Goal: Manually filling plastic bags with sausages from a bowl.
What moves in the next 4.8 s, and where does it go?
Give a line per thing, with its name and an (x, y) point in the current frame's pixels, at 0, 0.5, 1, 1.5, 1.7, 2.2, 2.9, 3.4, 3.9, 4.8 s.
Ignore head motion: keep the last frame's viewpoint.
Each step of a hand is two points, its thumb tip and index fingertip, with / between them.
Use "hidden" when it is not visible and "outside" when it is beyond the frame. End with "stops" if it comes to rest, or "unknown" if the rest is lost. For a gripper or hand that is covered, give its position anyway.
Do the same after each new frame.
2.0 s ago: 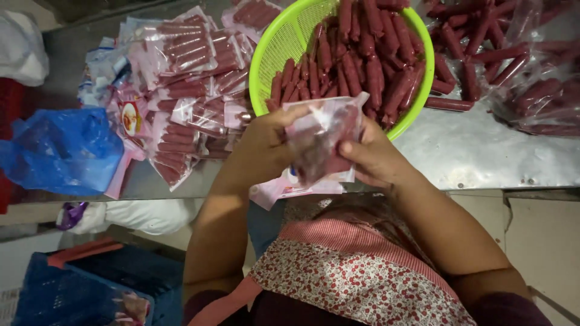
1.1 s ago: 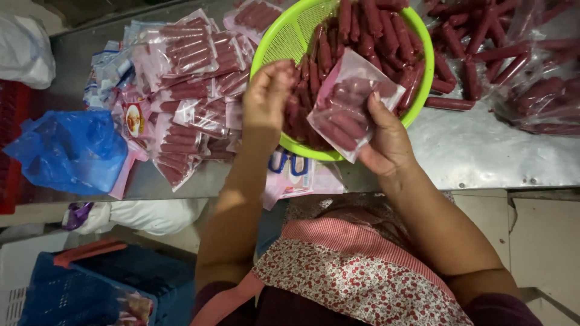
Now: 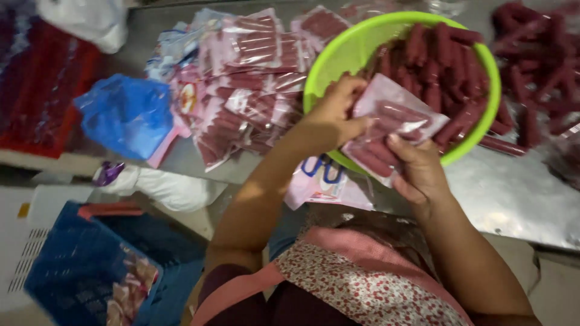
pink and clear plastic sausage bag: (391, 129) (391, 126) (389, 131) (380, 127) (384, 122) (385, 123) (374, 130) (256, 66) (315, 9) (321, 21)
single red sausage: (355, 107) (360, 118) (364, 123) hidden hidden hidden hidden hidden hidden hidden
left hand: (371, 131)/(368, 91) (357, 132)/(368, 121) (356, 159)/(355, 139) (351, 153)/(345, 143) (346, 148)/(341, 125) (358, 148)/(345, 143) (376, 125)/(357, 107) (264, 57)/(268, 73) outside (289, 159)/(284, 159)
right hand: (384, 132)/(390, 126) (427, 108)/(386, 114) (428, 100)/(371, 108) (394, 119)/(380, 112) (406, 114)/(378, 110) (426, 97)/(375, 103) (406, 110)/(372, 110) (397, 119)/(396, 105) (401, 124)/(404, 108) (389, 126)/(386, 117)

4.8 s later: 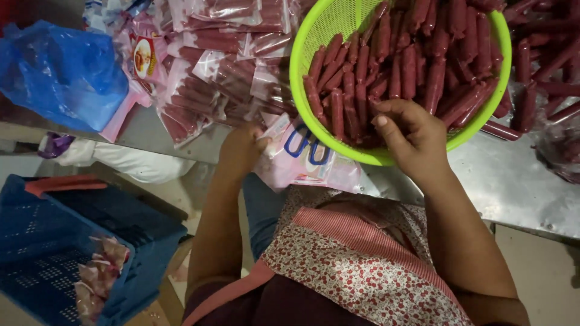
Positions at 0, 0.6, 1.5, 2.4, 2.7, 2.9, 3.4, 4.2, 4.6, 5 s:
pink and clear plastic sausage bag: (288, 154) (313, 147) (429, 94) (504, 90) (476, 100) (483, 101) (498, 103) (481, 79) (377, 88) (363, 89)
handful of red sausages: hidden hidden hidden hidden hidden (364, 122) (370, 90) (355, 88) (328, 104) (324, 100)
left hand: (268, 141)/(261, 141) (260, 156)/(273, 162) (434, 86)/(422, 80) (337, 110)/(380, 105) (340, 115)/(372, 117) (358, 130)/(380, 129) (366, 118)/(387, 79) (369, 112)/(376, 68) (333, 108)/(357, 77) (336, 96)/(340, 88)
right hand: (383, 115)/(380, 105) (379, 89)/(313, 111) (457, 63)/(433, 96) (550, 69)/(556, 66) (509, 78)/(514, 74) (531, 85)/(525, 71) (544, 68)/(539, 63) (514, 47)/(515, 34) (375, 57)/(373, 42) (364, 55)/(358, 45)

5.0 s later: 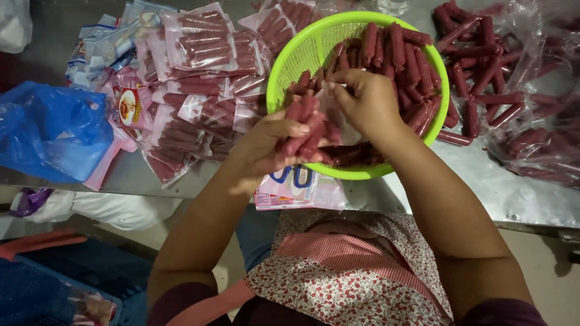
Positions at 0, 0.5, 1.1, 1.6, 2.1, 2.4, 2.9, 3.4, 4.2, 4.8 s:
pink and clear plastic sausage bag: (335, 113) (359, 118) (371, 106) (374, 95) (408, 83) (423, 65) (419, 77) (423, 90) (412, 85) outside
handful of red sausages: (304, 125) (331, 115) (353, 93) (360, 105) (389, 83) (408, 67) (389, 82) (379, 99) (375, 101) outside
single red sausage: hidden hidden hidden hidden hidden hidden (314, 97) (340, 81) hidden hidden
left hand: (314, 121)/(316, 114) (331, 136)/(336, 102) (359, 108)/(364, 86) (336, 97)/(363, 61) (368, 71)/(391, 44) (330, 54)/(334, 48) (322, 121)/(317, 92) (332, 103)/(352, 82) (376, 86)/(353, 64) outside
right hand: (332, 85)/(326, 77) (353, 82)/(348, 76) (374, 71)/(368, 70) (387, 76)/(395, 46) (386, 99)/(375, 84) (397, 84)/(396, 73) (430, 73)/(393, 66) (449, 66)/(380, 62) (399, 78)/(378, 77) (398, 83)/(377, 75)

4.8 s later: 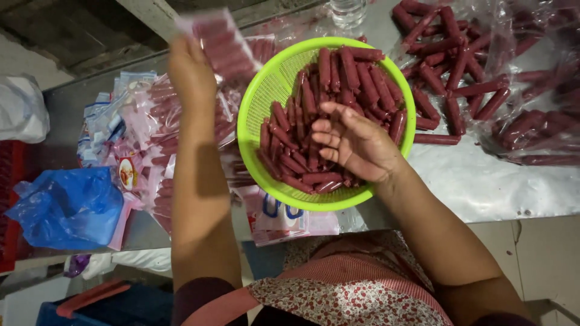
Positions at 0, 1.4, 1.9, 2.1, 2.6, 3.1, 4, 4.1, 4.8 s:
pink and clear plastic sausage bag: (222, 47) hidden hidden hidden (241, 69) stops
pink and clear plastic sausage bag: (288, 218) (284, 210) (282, 210) (273, 207) (217, 201) (248, 187) (311, 165) (342, 149) (430, 146)
left hand: (190, 40)/(198, 41) (267, 197)/(256, 190) (264, 194)/(261, 194) (244, 192)/(242, 193) (200, 211)/(192, 208) (235, 199)/(231, 189) (291, 168)/(291, 166) (317, 159)/(314, 145) (338, 145)/(324, 111)
right hand: (343, 113)/(324, 108) (343, 239)/(326, 241) (272, 294)/(247, 289) (267, 297)/(240, 294) (273, 185)/(250, 212) (255, 224)/(245, 187) (331, 152)/(333, 156) (358, 131)/(361, 120) (467, 119)/(462, 113)

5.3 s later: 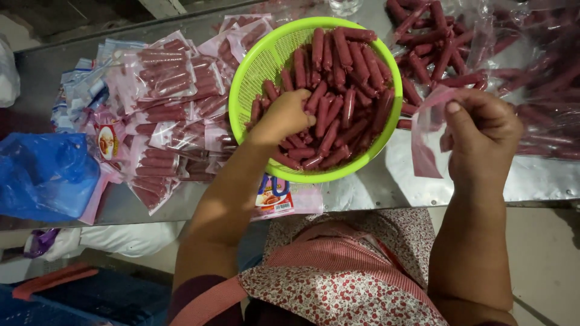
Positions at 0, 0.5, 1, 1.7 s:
pink and clear plastic sausage bag: (433, 131) (449, 134) (450, 137) (425, 138)
handful of red sausages: (304, 101) (287, 82) (301, 92) (310, 97)
left hand: (312, 120)/(310, 94) (288, 91)/(292, 92) (311, 115)/(306, 87) (299, 113)/(307, 89)
right hand: (450, 104)/(451, 96) (471, 108)/(475, 104) (470, 109)/(469, 103) (441, 109)/(438, 102)

